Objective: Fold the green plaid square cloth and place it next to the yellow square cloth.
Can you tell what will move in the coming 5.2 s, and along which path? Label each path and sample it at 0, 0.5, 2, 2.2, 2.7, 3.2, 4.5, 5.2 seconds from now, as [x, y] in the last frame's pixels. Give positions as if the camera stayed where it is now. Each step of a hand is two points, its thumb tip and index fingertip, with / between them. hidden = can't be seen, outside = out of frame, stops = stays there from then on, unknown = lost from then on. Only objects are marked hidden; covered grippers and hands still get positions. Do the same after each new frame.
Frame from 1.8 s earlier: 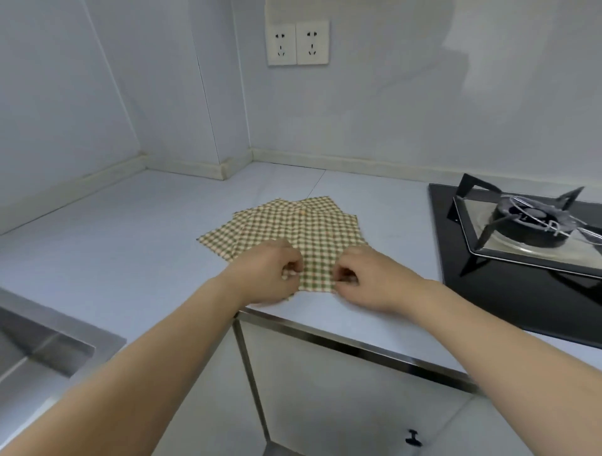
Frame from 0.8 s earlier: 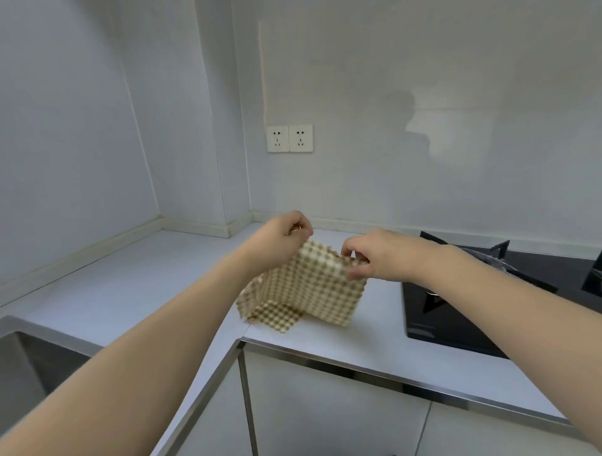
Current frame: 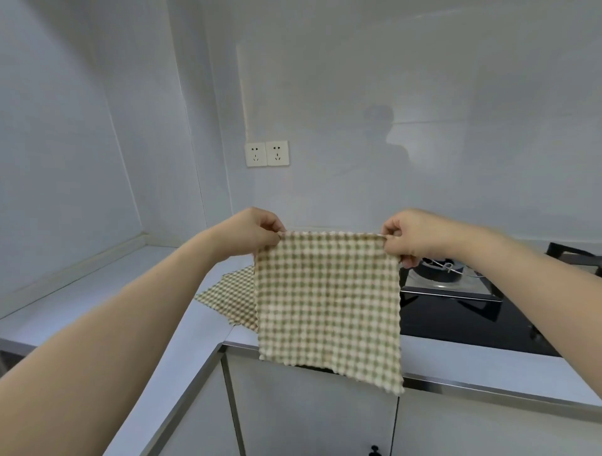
green plaid square cloth: [329, 306] [318, 318] [320, 320] [316, 318] [316, 307] [316, 309] [322, 312] [317, 312]
left hand: [278, 236]/[283, 241] [272, 282]/[275, 285] [283, 283]/[281, 290] [288, 278]/[287, 285] [272, 275]/[269, 285] [276, 280]/[268, 286] [271, 286]/[273, 292] [281, 285]/[269, 299]
right hand: [389, 246]/[385, 248] [377, 288]/[370, 289] [339, 359]/[347, 327] [320, 363]/[331, 338] [364, 311]/[366, 314] [373, 304]/[371, 295] [370, 287]/[376, 291] [352, 284]/[355, 289]

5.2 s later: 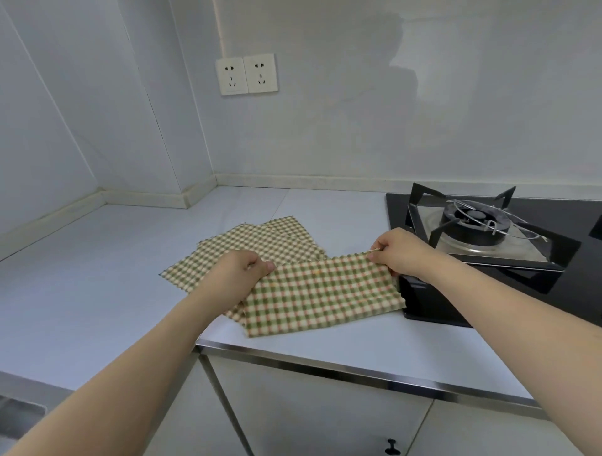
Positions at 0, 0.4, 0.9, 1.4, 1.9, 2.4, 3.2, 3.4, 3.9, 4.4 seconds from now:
green plaid square cloth: [322, 293] [319, 293] [323, 286] [304, 294] [310, 287] [310, 311] [331, 306] [336, 309] [335, 310] [342, 298]
left hand: [273, 260]/[258, 279] [281, 258]/[279, 256] [326, 301]/[305, 268] [273, 278]/[262, 271] [257, 272]/[266, 269] [225, 328]/[262, 322] [307, 275]/[294, 291] [316, 279]/[304, 294] [315, 288]/[308, 290] [342, 332]/[339, 318]
right hand: [367, 254]/[371, 260] [355, 252]/[354, 240] [338, 281]/[343, 259] [328, 284]/[338, 257] [252, 348]/[275, 322] [285, 358]/[302, 371] [356, 282]/[362, 298] [360, 283]/[378, 301] [359, 292]/[375, 302] [359, 291]/[371, 285]

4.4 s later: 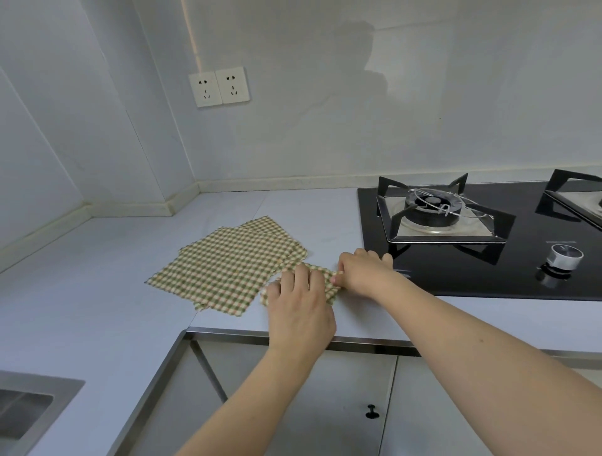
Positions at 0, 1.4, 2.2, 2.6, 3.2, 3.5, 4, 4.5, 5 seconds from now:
green plaid square cloth: [315, 280] [312, 291] [308, 285] [314, 268] [297, 276] [298, 275] [320, 271] [324, 269] [302, 260]
left hand: [314, 307]/[311, 296] [328, 309]/[308, 300] [293, 286]/[287, 267] [292, 235]/[301, 242] [277, 232]/[288, 230] [276, 229]/[287, 227] [288, 256]/[291, 254] [285, 247]/[291, 245] [277, 236]/[277, 238]
right hand: [331, 274]/[343, 269] [334, 270]/[346, 263] [330, 265]/[332, 259] [332, 244]/[343, 225] [325, 250]/[331, 242] [322, 255]/[326, 252] [336, 246]/[335, 247] [344, 237]/[338, 237] [313, 224]/[314, 229]

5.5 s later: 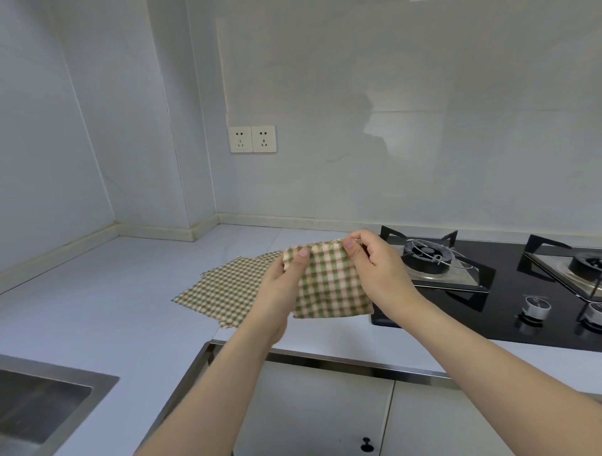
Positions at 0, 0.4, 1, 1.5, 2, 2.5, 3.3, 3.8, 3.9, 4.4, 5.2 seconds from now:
green plaid square cloth: [329, 280] [339, 273] [340, 276] [336, 273] [357, 227] [453, 196] outside outside outside outside outside
left hand: [308, 250]/[315, 255] [317, 238]/[321, 257] [317, 246]/[317, 267] [312, 245]/[314, 263] [335, 195]/[338, 216] [435, 159]/[437, 179] outside outside outside outside outside
right hand: [347, 237]/[342, 250] [360, 234]/[351, 254] [361, 243]/[363, 268] [358, 242]/[348, 262] [380, 192]/[373, 214] [486, 166]/[479, 188] outside outside outside outside outside

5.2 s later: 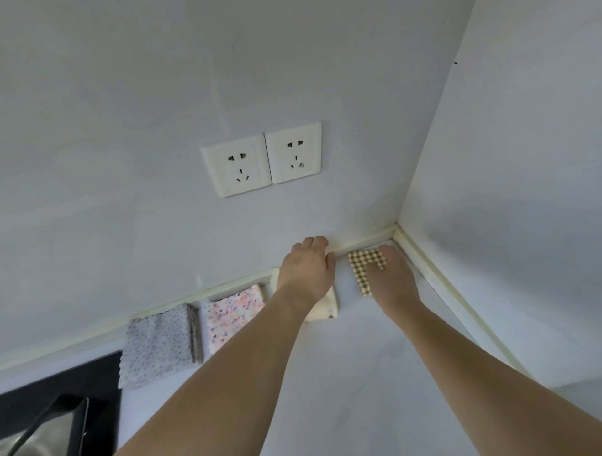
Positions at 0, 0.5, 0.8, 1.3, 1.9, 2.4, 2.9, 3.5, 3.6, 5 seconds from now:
green plaid square cloth: [371, 268] [357, 288] [357, 288] hidden hidden hidden hidden hidden hidden hidden
left hand: [328, 250]/[323, 243] [151, 328]/[159, 300] outside outside unknown
right hand: [373, 264]/[377, 246] [227, 348]/[237, 315] outside outside unknown

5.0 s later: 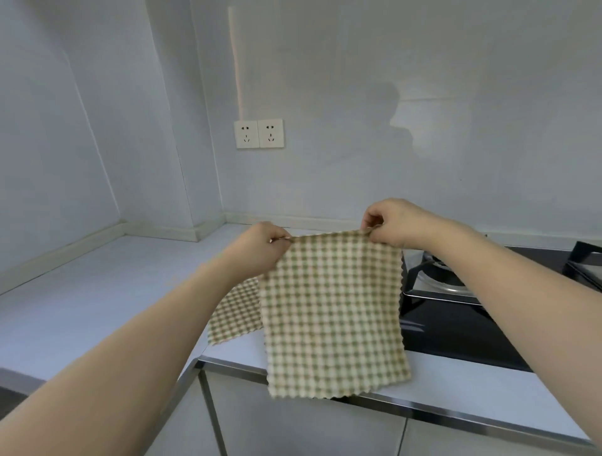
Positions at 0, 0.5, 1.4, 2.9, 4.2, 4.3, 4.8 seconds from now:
green plaid square cloth: [334, 315] [335, 346] [338, 345] [331, 319] [315, 327] [313, 327] [309, 329]
left hand: [286, 236]/[292, 247] [294, 327]/[301, 328] [285, 362]/[285, 369] [261, 285]/[266, 292] [310, 334]/[302, 314] [311, 340]/[301, 312] [270, 311]/[268, 303]
right hand: [373, 235]/[361, 234] [387, 322]/[374, 324] [380, 386]/[377, 355] [397, 273]/[394, 281] [325, 312]/[328, 302] [323, 318]/[330, 300] [303, 338]/[327, 298]

